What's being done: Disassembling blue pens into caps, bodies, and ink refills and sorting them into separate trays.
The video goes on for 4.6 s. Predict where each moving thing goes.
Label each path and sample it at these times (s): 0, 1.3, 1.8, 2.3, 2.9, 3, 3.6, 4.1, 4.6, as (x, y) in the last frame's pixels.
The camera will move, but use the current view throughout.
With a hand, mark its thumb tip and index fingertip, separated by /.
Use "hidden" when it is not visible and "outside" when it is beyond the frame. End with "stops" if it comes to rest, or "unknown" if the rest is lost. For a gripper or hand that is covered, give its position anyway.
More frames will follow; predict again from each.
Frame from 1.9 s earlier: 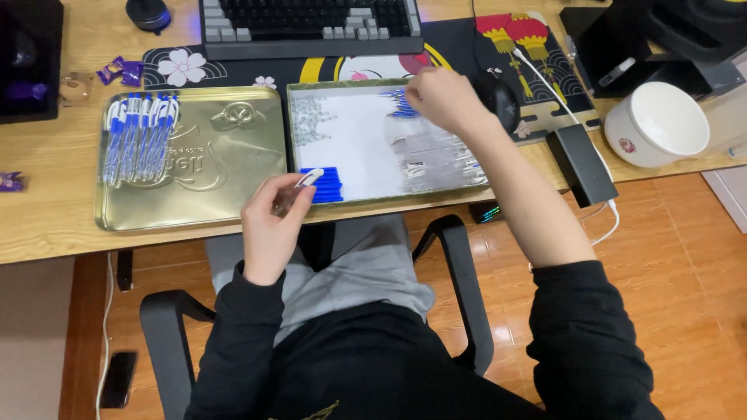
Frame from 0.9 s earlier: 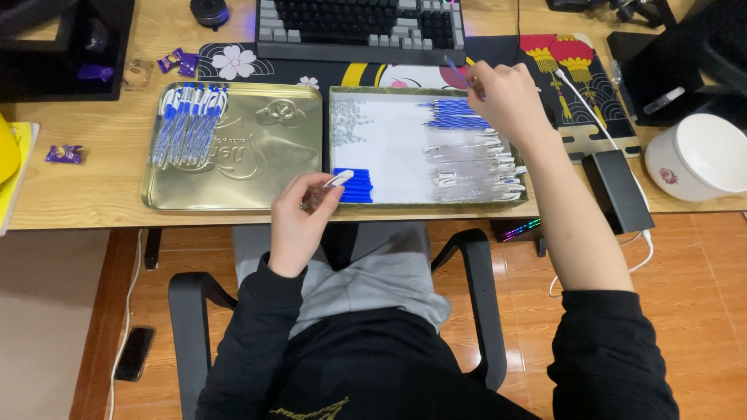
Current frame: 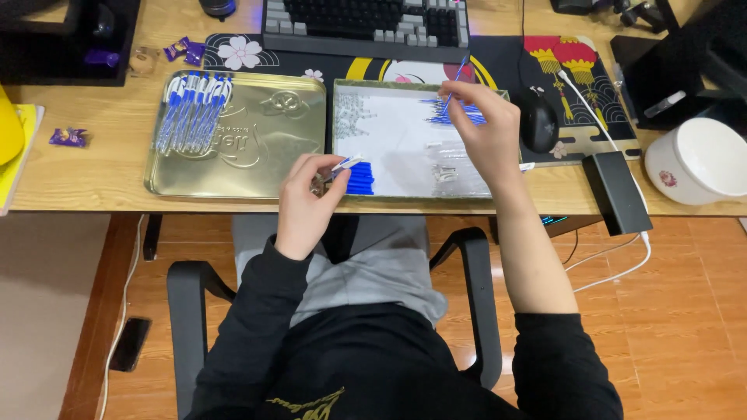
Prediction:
thin blue ink refill: (455, 84) (346, 163) (322, 174) (324, 176) (322, 175) (323, 173) hidden hidden hidden
blue pen plunger cap: hidden hidden hidden hidden (366, 172) (368, 166) (378, 169) (400, 152) (391, 165)
right hand: (449, 97)/(440, 87) (361, 158)/(356, 144) (372, 178)/(366, 172) (376, 189)/(372, 179) (382, 178)/(377, 170) (385, 173)/(378, 166) (381, 170)/(379, 164) (406, 144)/(396, 143) (392, 165)/(387, 162)

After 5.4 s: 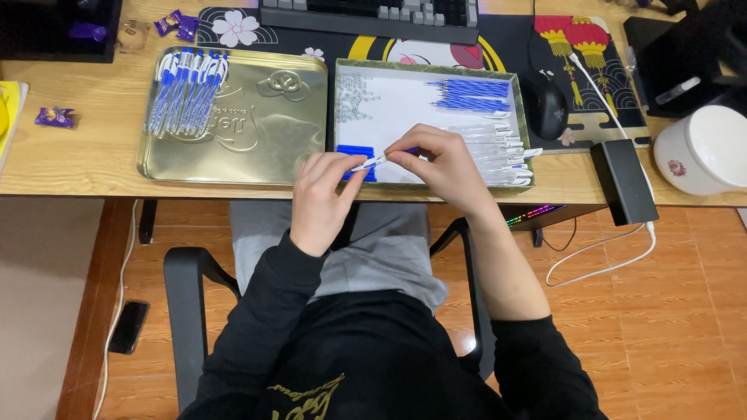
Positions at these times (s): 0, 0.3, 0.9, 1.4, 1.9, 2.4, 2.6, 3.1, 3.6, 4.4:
clear pen barrel with white clip: (356, 169) (350, 164) (351, 163) (352, 163) (357, 163) (354, 160) (353, 161) (356, 153) (354, 154) (359, 157)
blue pen plunger cap: (404, 153) (397, 146) (393, 147) (382, 152) (380, 158) (377, 156) (375, 158) (375, 150) (378, 150) (379, 155)
left hand: (362, 171)/(366, 160) (356, 167)/(358, 155) (354, 166)/(356, 153) (357, 165)/(359, 154) (360, 167)/(360, 157) (360, 162)/(334, 122) (364, 164)/(342, 122) (366, 161)/(351, 150) (366, 160)/(347, 133) (368, 163)/(356, 135)
right hand: (388, 154)/(385, 151) (413, 142)/(406, 133) (398, 141)/(397, 148) (387, 149)/(386, 153) (389, 153)/(385, 152) (391, 165)/(384, 153) (390, 170)/(383, 156) (380, 207)/(380, 214) (396, 188)/(396, 143) (406, 188)/(413, 145)

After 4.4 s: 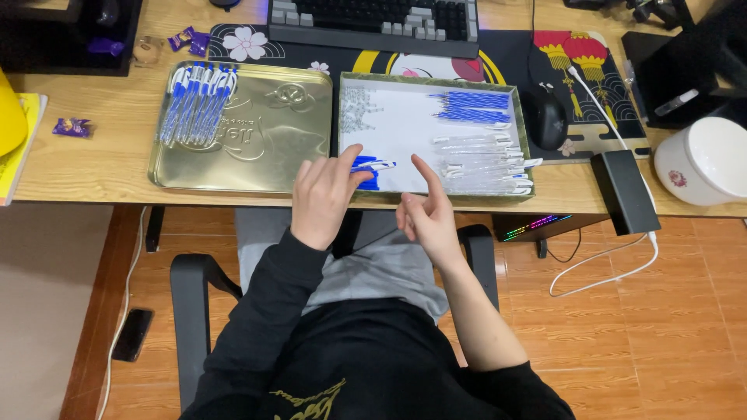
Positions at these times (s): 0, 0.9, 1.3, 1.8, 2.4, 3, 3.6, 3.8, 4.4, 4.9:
clear pen barrel with white clip: (362, 167) (357, 168) (356, 169) (363, 170) (363, 168) (338, 149) (242, 107) (234, 97) stops
blue pen plunger cap: (382, 165) (378, 165) (377, 167) (381, 168) (383, 166) (358, 140) (248, 97) (240, 82) stops
left hand: (371, 172)/(359, 145) (367, 173)/(349, 135) (370, 175)/(352, 136) (374, 179)/(359, 166) (373, 175)/(358, 157) (339, 157)/(333, 149) (235, 124)/(241, 124) (230, 115)/(238, 110) (252, 111)/(228, 96) (278, 127)/(266, 112)
right hand: (408, 197)/(414, 155) (398, 199)/(395, 162) (394, 205)/(396, 162) (396, 204)/(405, 160) (394, 205)/(398, 161) (473, 158)/(496, 117) (568, 101)/(576, 89) (570, 102)/(576, 91) (568, 100)/(573, 89) (492, 133)/(488, 129)

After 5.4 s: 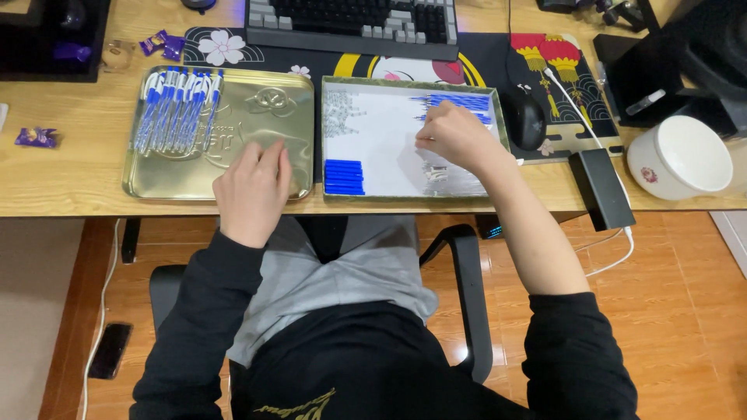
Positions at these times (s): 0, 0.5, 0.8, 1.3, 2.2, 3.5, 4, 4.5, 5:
clear pen barrel with white clip: hidden (432, 130) (400, 140) (328, 164) (328, 170) (358, 187) (356, 186) (355, 178) (349, 174)
left hand: (283, 151)/(281, 146) (329, 178)/(337, 172) (377, 167)/(375, 140) (336, 169)/(337, 161) (335, 185)/(330, 169) (358, 197)/(356, 184) (358, 198)/(341, 166) (344, 188)/(342, 180) (345, 188)/(341, 180)
right hand: (422, 147)/(422, 142) (422, 130)/(423, 126) (404, 145)/(394, 136) (375, 117)/(368, 116) (375, 119)/(377, 109) (385, 174)/(385, 168) (380, 174)/(378, 168) (393, 165)/(392, 159) (388, 155)/(381, 139)

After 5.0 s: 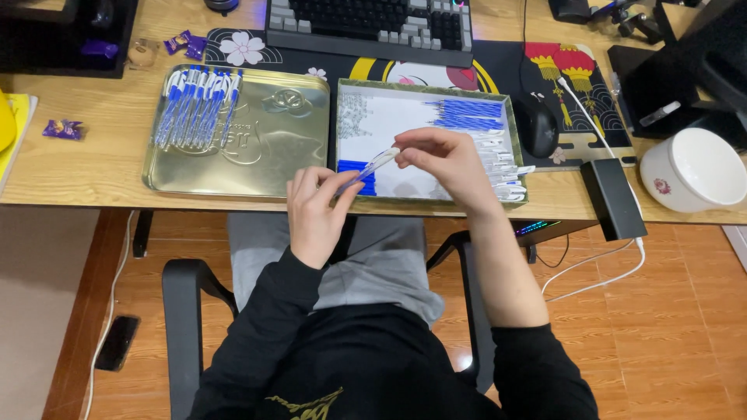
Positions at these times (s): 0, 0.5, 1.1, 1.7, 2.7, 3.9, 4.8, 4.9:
clear pen barrel with white clip: (364, 171) (362, 170) (355, 171) (356, 172) (358, 168) (360, 168) (329, 170) (329, 169)
thin blue ink refill: hidden hidden hidden (460, 128) (490, 76) (446, 122) (342, 160) (340, 162)
left hand: (359, 185)/(356, 177) (357, 182)/(353, 171) (354, 181)/(351, 174) (355, 182)/(351, 177) (351, 179)/(349, 169) (353, 179)/(350, 172) (328, 179)/(323, 173) (328, 179)/(323, 174)
right hand: (402, 154)/(397, 138) (472, 110)/(481, 122) (433, 119)/(437, 119) (473, 127)/(476, 129) (486, 91)/(489, 91) (442, 127)/(439, 118) (367, 155)/(362, 152) (361, 155)/(359, 153)

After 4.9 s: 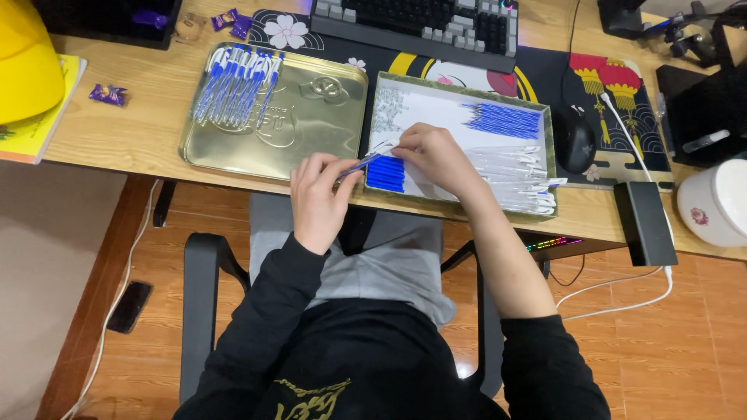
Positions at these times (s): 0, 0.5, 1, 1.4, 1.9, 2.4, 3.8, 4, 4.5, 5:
clear pen barrel with white clip: (362, 162) (363, 161) (375, 168) (375, 163) (375, 165) (380, 165) (394, 169) stops
thin blue ink refill: (372, 156) (365, 160) (375, 168) (370, 165) (370, 168) (375, 167) (390, 171) stops
blue pen plunger cap: hidden hidden (398, 169) (433, 140) (435, 147) (435, 149) (438, 154) (437, 156) (425, 157) (415, 163)
left hand: (360, 172)/(355, 166) (360, 171)/(356, 164) (382, 174)/(378, 164) (368, 170)/(369, 163) (365, 171)/(365, 166) (366, 172)/(365, 169) (383, 176)/(384, 163) stops
right hand: (394, 151)/(392, 149) (401, 150)/(396, 146) (388, 175)/(386, 166) (434, 137)/(429, 131) (432, 144)/(430, 137) (432, 147)/(429, 139) (430, 158)/(431, 144) (427, 158)/(429, 150) (441, 152)/(434, 147) (424, 158)/(422, 156)

